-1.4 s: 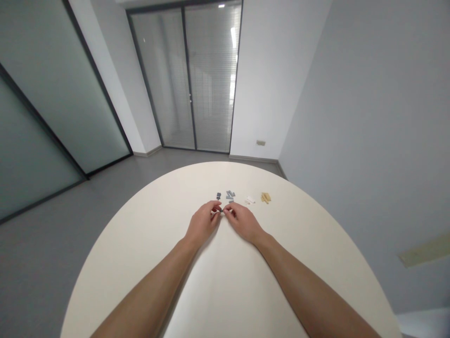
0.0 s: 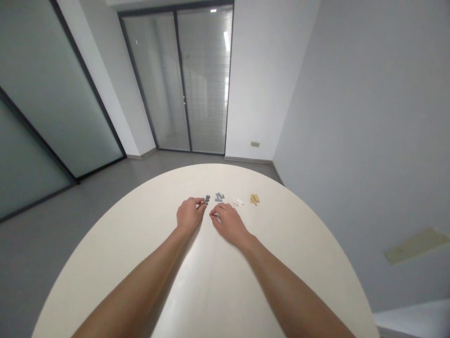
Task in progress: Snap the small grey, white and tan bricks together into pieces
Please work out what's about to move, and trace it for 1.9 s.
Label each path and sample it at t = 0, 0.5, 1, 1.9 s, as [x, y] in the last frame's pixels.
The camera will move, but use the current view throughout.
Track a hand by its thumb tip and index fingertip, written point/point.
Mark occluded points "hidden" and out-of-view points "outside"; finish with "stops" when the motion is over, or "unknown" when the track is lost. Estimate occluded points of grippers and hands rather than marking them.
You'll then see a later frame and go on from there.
left hand: [204, 204]/[204, 202] [206, 214]/[206, 210] [208, 231]/[206, 213] [208, 234]/[208, 216]
right hand: [213, 216]/[211, 217] [214, 217]/[214, 213] [212, 231]/[215, 212] [230, 218]/[254, 197]

